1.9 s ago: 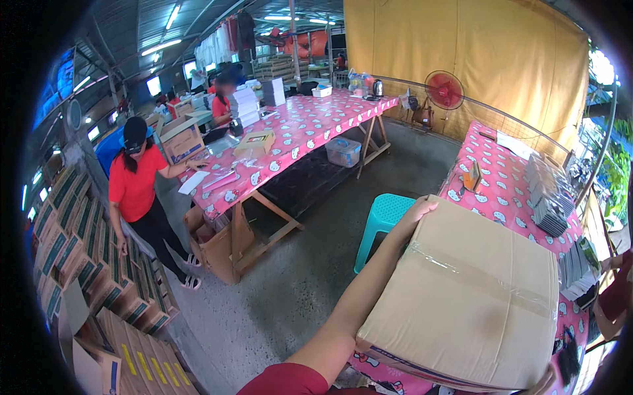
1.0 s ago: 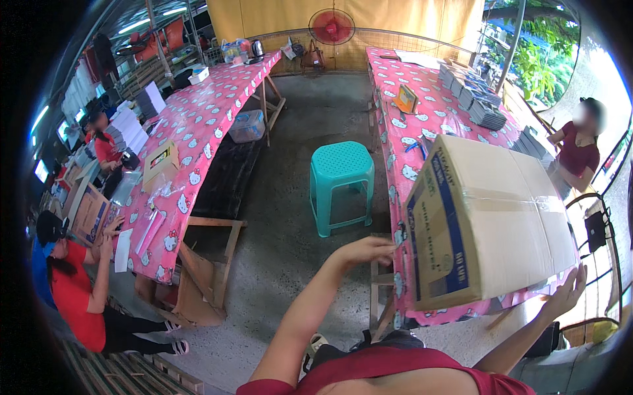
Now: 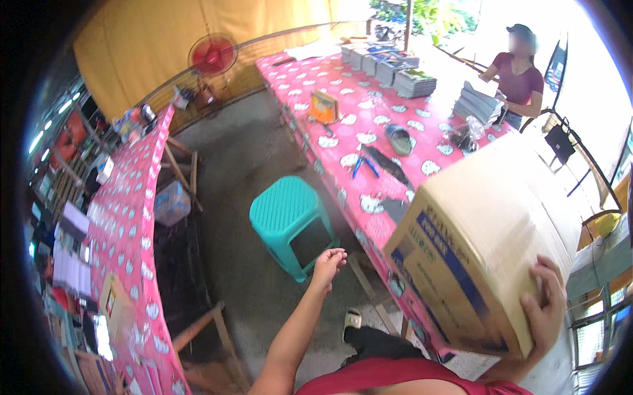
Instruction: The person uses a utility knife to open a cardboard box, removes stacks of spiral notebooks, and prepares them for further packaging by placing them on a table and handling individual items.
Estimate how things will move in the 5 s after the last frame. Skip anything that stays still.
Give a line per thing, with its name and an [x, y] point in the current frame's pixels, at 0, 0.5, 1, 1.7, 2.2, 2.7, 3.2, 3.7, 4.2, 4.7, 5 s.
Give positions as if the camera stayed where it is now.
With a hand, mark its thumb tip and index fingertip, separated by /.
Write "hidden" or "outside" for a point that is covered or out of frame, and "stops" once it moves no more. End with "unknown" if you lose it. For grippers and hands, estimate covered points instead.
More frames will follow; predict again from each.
cardboard box: [485, 247] [494, 238] [499, 244] stops
blue-handled cutters: [364, 165] [363, 166] [397, 139] [437, 281] [459, 293] [463, 295] [460, 304] [484, 315] [460, 315] [485, 318] [478, 355]
left hand: [340, 253]/[343, 250] [355, 174]/[347, 165] [389, 152]/[398, 146] [444, 246]/[481, 244] [459, 244]/[490, 232] [467, 238]/[487, 223] [470, 236]/[484, 221] [474, 232]/[489, 216] [471, 233]/[489, 216] [472, 232]/[489, 213] [462, 237]/[499, 231]
right hand: [527, 299]/[538, 272] [551, 300]/[554, 298] [370, 180]/[403, 174] [440, 302]/[455, 303] [461, 302]/[466, 309] [461, 304]/[475, 305] [455, 314]/[470, 314] [488, 318]/[506, 318] [457, 324]/[472, 325] [487, 318]/[501, 318] [480, 358]/[496, 353]

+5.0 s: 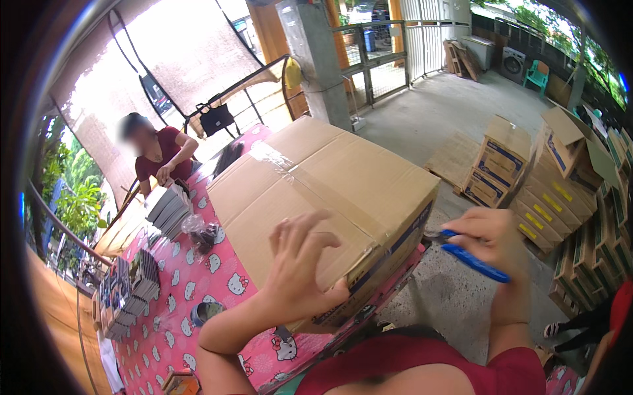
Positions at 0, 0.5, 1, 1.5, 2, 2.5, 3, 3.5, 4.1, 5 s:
cardboard box: [321, 209] [312, 209] [308, 220] [318, 218] [307, 219] [303, 239] [315, 236] [314, 233] [311, 230] [310, 220]
blue-handled cutters: [459, 248] [388, 171] [374, 185] [291, 142] [268, 133] [261, 132] [253, 137] [253, 135] [255, 137] [176, 279]
left hand: [338, 279]/[334, 241] [351, 257]/[362, 228] [353, 231]/[327, 223] [344, 221]/[314, 211] [331, 226]/[299, 208] [145, 338]/[170, 324] [214, 254]/[237, 271] [304, 166]/[306, 168] [342, 144]/[328, 124] [159, 282]/[163, 275]
right hand: [455, 238]/[449, 222] [387, 163]/[383, 154] [375, 176]/[369, 168] [288, 144]/[278, 146] [268, 142]/[264, 133] [262, 130]/[255, 130] [254, 129]/[251, 135] [254, 127]/[253, 131] [255, 127]/[253, 129] [353, 239]/[324, 215]

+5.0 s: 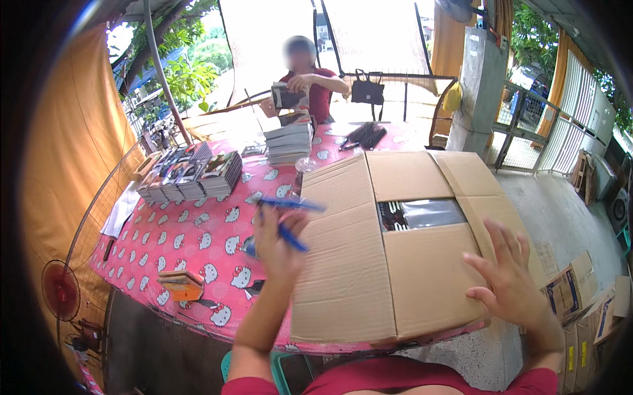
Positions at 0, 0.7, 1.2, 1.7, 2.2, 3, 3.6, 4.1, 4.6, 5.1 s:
cardboard box: [420, 242] [443, 238] [410, 246] [404, 258] [430, 258] [421, 250] [437, 253] [405, 249] stops
blue-handled cutters: [284, 216] hidden hidden hidden hidden hidden hidden hidden [314, 301] [314, 301]
clear plastic sheets: [433, 213] [433, 213] [433, 213] [433, 213] [433, 213] [433, 213] [458, 218] [456, 234] [447, 245] [357, 136]
blue slipper: [251, 247] [251, 247] [265, 253] [288, 241] stops
left hand: [264, 207]/[271, 203] [317, 291]/[313, 285] [265, 252]/[254, 235] [290, 181]/[273, 159] [368, 201]/[393, 184] [391, 159]/[411, 139] [380, 148]/[382, 135] [421, 197]/[432, 202] [392, 183]/[400, 164] [240, 162]/[223, 119]
right hand: [479, 289]/[475, 257] [545, 264]/[543, 270] [448, 225]/[457, 213] [547, 218]/[545, 214] [451, 327]/[438, 338] [442, 313]/[445, 284] [454, 295]/[455, 278] [415, 300]/[411, 288] [508, 195]/[514, 182] [386, 79]/[421, 21]

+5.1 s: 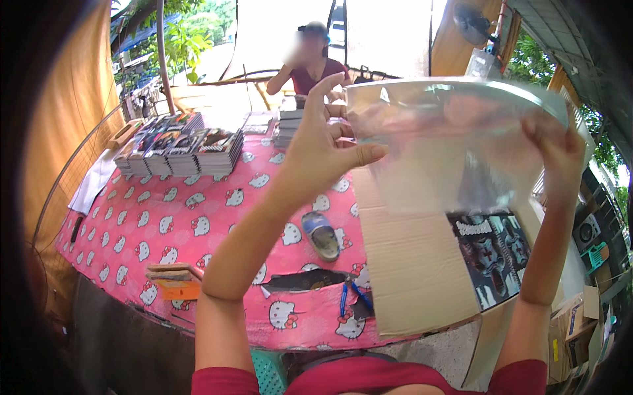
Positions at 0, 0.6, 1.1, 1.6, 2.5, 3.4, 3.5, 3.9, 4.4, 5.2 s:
cardboard box: [460, 252] [460, 252] [464, 244] [456, 247] [452, 238] [448, 240] [449, 241] [441, 241] [454, 239] [454, 239]
clear plastic sheets: [455, 143] [325, 92] [351, 133] [389, 141] hidden hidden hidden hidden hidden hidden
blue slipper: [320, 235] [320, 235] [320, 235] [320, 235] [323, 244] [333, 225] stops
orange and cardboard stand: [175, 281] [175, 281] [175, 281] [175, 281] [175, 281] [230, 285] [253, 289] [266, 293] stops
left hand: [380, 140]/[346, 82] [276, 99]/[261, 98] [330, 115]/[319, 111] [378, 130]/[375, 118] [325, 242]/[322, 222] [224, 278]/[219, 265] [246, 284]/[243, 268] [376, 282]/[385, 243] [439, 312]/[458, 289] [452, 302]/[457, 291]
right hand: [525, 123]/[545, 94] [495, 128]/[497, 97] [530, 295]/[536, 288] [515, 306]/[509, 302] [511, 296]/[503, 293] [466, 331]/[497, 307] [458, 333]/[489, 309] [454, 345]/[461, 333] [492, 277]/[484, 267] [490, 293]/[472, 261]

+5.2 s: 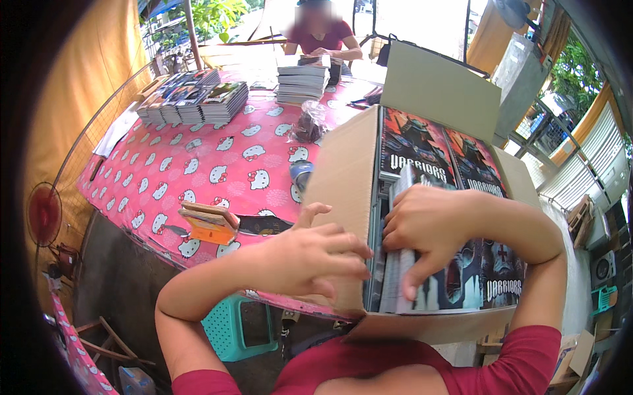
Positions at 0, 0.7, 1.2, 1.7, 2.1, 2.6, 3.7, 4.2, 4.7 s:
stack of teal knight-cover notebooks: [420, 247] [454, 239] [441, 243] [225, 101] [252, 163] [246, 174] stops
stack of teal knight-cover notebooks: [502, 259] [502, 259] [502, 259] [502, 259] [502, 259] [502, 259] [508, 260] [503, 251] [585, 120]
left hand: [346, 284]/[362, 273] [426, 186]/[419, 218] [436, 228]/[431, 229] [214, 109]/[221, 102] [249, 158]/[243, 168] [238, 120]/[221, 141] [506, 213]/[497, 225] [510, 235]/[475, 214] [511, 97]/[567, 29]
right hand: [413, 296]/[411, 244] [471, 291]/[445, 232] [575, 312]/[582, 181] [534, 278]/[536, 262] [480, 292]/[488, 279] [472, 327]/[493, 304] [462, 329]/[471, 314] [456, 339]/[491, 308] unknown

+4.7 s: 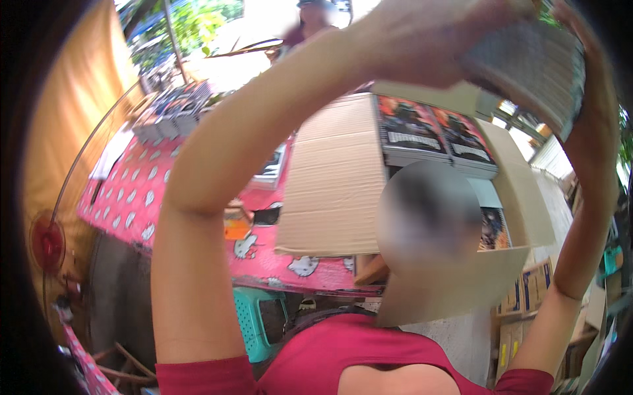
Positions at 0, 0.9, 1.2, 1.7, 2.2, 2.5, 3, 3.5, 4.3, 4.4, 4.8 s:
stack of teal knight-cover notebooks: [524, 69] [214, 121] [235, 152] [235, 150] [233, 150] [226, 152] stops
stack of red samurai-cover notebooks: [410, 128] [410, 128] [410, 128] [405, 125] [402, 126] [400, 122] [401, 103] [241, 64] [242, 140] [251, 147] [243, 149]
left hand: [467, 66]/[503, 9] [211, 124]/[218, 121] [225, 152]/[229, 162] [234, 150]/[232, 174] [231, 155]/[218, 178] [215, 163]/[214, 171] [249, 112]/[237, 109] [212, 77]/[236, 59] [233, 131]/[251, 117] [237, 139]/[257, 127] [247, 133]/[265, 102]
right hand: [533, 77]/[561, 35] [339, 55]/[367, 58] [467, 136]/[452, 155] [460, 132]/[444, 133] [454, 121]/[443, 139] [456, 112]/[437, 128] [434, 106]/[444, 108] [264, 122]/[296, 51] [203, 153]/[202, 167] [196, 167]/[200, 178] [479, 122]/[481, 136]

